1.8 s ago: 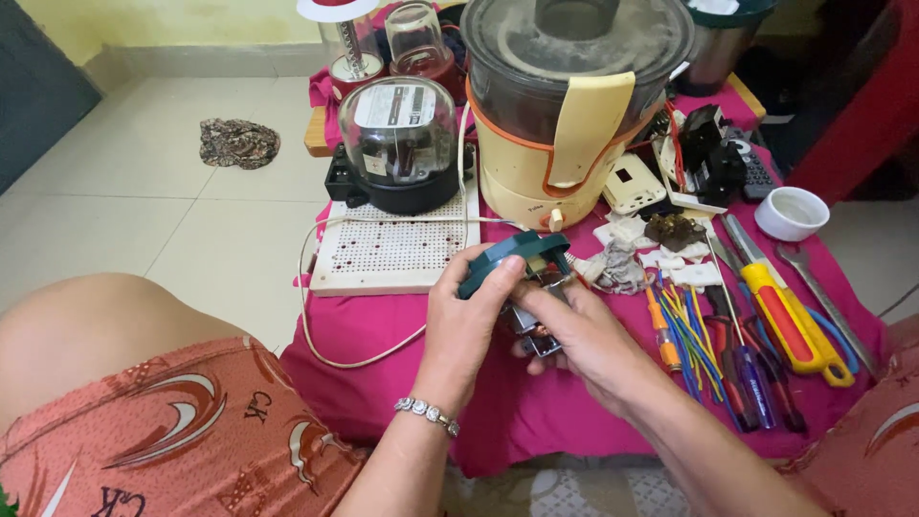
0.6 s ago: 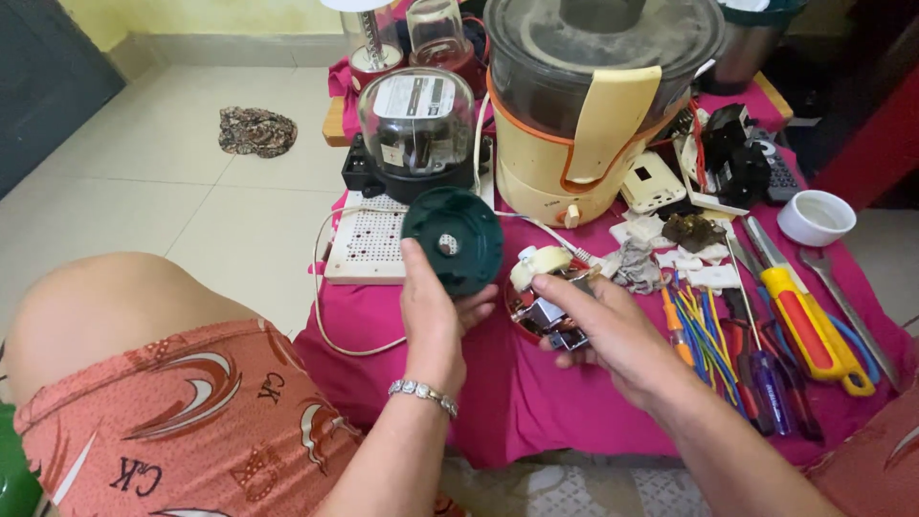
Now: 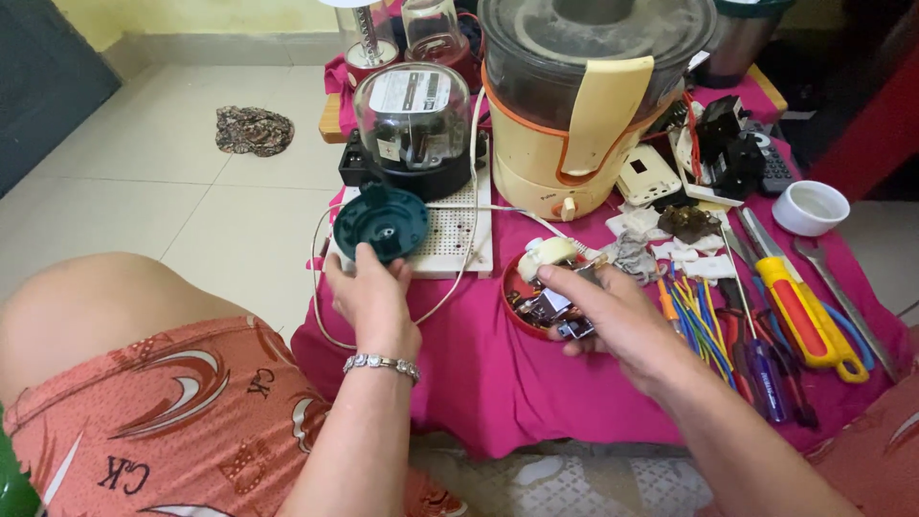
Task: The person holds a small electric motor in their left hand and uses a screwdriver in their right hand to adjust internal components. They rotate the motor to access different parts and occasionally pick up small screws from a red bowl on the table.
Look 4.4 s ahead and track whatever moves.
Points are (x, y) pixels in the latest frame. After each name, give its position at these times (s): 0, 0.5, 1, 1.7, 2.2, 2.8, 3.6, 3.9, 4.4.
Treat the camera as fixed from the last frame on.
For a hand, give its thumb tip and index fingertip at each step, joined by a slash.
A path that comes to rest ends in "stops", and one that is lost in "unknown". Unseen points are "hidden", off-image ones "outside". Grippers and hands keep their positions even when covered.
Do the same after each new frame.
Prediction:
small electric motor: (561, 287) (559, 278) (566, 272) (590, 247) (600, 252) (608, 254) (609, 256) (604, 257) (588, 260)
left hand: (363, 239)/(334, 252) (501, 248)/(493, 214) (577, 271)/(559, 238) (498, 251)/(501, 240) (515, 266)/(510, 259) (516, 283)/(514, 278) (522, 291)/(519, 287) (515, 289)/(514, 293) (520, 255)/(516, 250)
right hand: (543, 264)/(559, 285) (532, 283)/(559, 280) (558, 267)/(566, 247) (565, 263)/(605, 243) (575, 258)/(600, 255) (591, 256)/(617, 255) (584, 260)/(612, 257) (582, 259)/(611, 256) (598, 218)/(590, 254)

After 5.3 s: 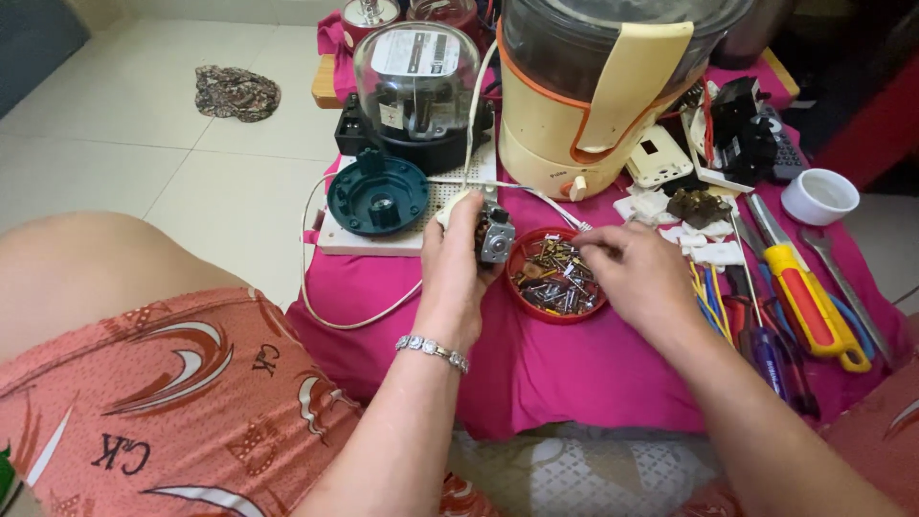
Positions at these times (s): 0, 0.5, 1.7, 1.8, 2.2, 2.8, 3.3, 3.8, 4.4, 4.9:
left hand: (483, 185)/(466, 205) (477, 186)/(456, 206) (499, 192)/(458, 197) (497, 194)/(459, 200) (504, 197)/(463, 201) (499, 197)/(460, 202) (495, 191)/(454, 200) (463, 189)/(457, 204) (457, 189)/(458, 206) (453, 188)/(456, 206)
right hand: (587, 258)/(579, 244) (590, 254)/(579, 243) (585, 262)/(568, 248) (583, 261)/(565, 247) (584, 261)/(565, 248) (586, 260)/(559, 244) (586, 259)/(558, 243) (587, 255)/(557, 239) (582, 263)/(561, 237) (582, 262)/(554, 249)

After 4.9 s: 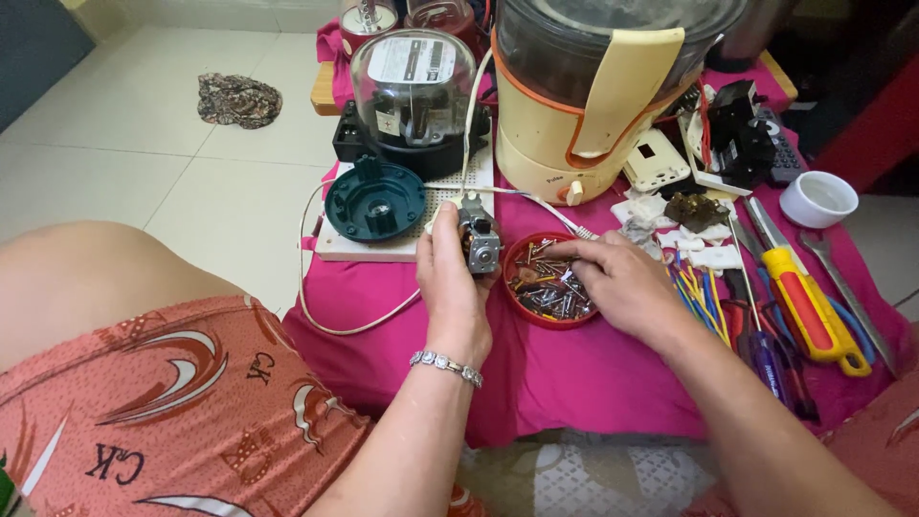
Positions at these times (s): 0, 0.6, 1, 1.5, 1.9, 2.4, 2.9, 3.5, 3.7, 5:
right hand: (581, 269)/(553, 255) (581, 271)/(567, 251) (601, 258)/(585, 250) (602, 262)/(574, 254) (613, 255)/(590, 246) (615, 261)/(588, 258) (608, 274)/(580, 274) (611, 270)/(580, 263) (611, 274)/(587, 280) (590, 297)/(564, 298)

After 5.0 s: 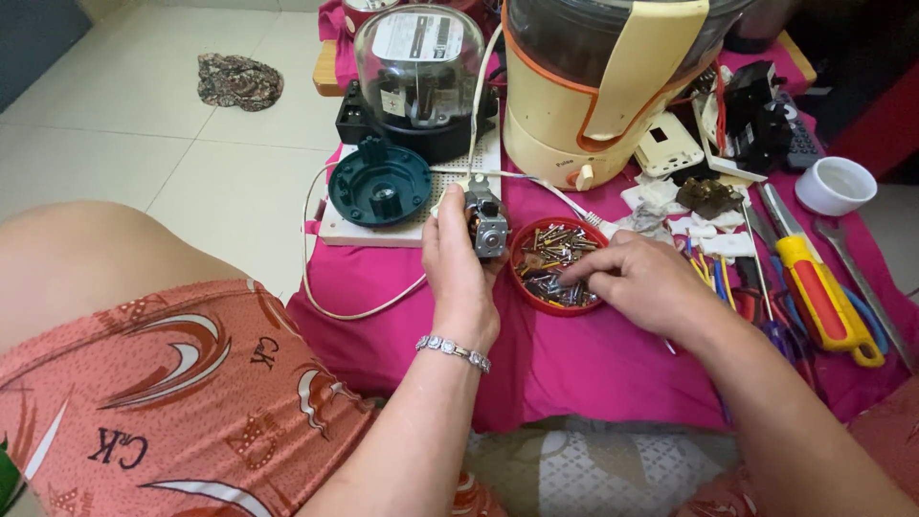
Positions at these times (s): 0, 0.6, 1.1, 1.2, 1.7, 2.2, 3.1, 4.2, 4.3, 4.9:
right hand: (598, 283)/(571, 284) (597, 279)/(567, 276) (586, 275)/(564, 281) (590, 273)/(568, 275) (553, 277)/(550, 269) (554, 282)/(551, 272) (575, 276)/(554, 272) (590, 265)/(563, 263) (593, 268)/(561, 260) (621, 256)/(593, 254)

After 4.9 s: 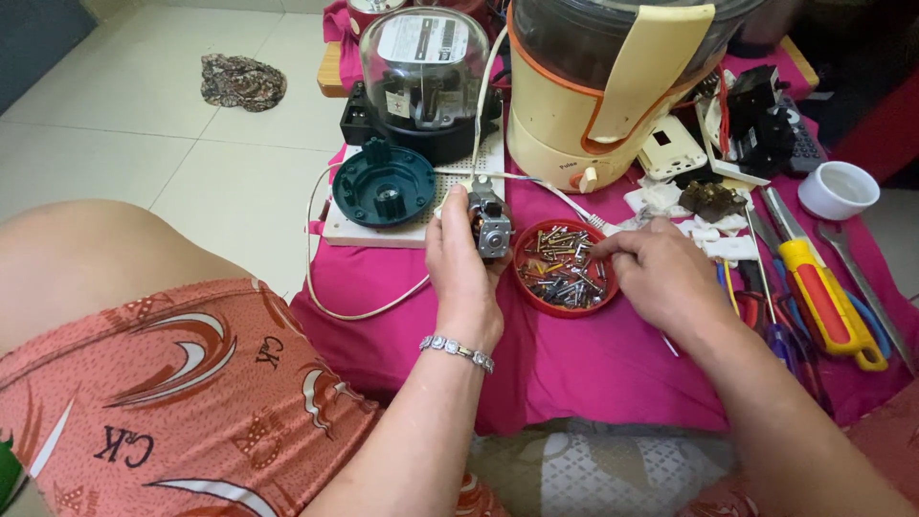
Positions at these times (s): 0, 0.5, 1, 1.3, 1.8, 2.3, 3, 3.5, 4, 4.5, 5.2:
right hand: (623, 259)/(596, 257) (623, 251)/(594, 242) (610, 243)/(577, 234) (610, 244)/(584, 233) (620, 250)/(584, 238) (622, 250)/(588, 248) (640, 246)/(602, 240) (636, 250)/(601, 242) (594, 247)/(590, 236) (599, 236)/(594, 243) (567, 236)/(579, 251)

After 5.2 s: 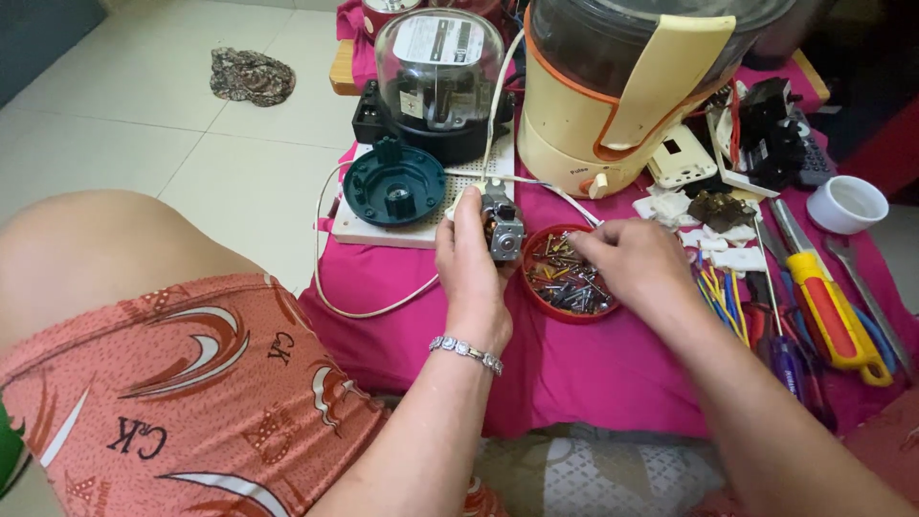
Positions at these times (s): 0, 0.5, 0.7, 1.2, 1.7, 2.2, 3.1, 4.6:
right hand: (577, 242)/(588, 257) (586, 236)/(593, 249) (602, 240)/(601, 246) (634, 263)/(614, 256) (634, 263)/(599, 257) (627, 269)/(597, 257) (601, 276)/(591, 263) (622, 273)/(615, 252)

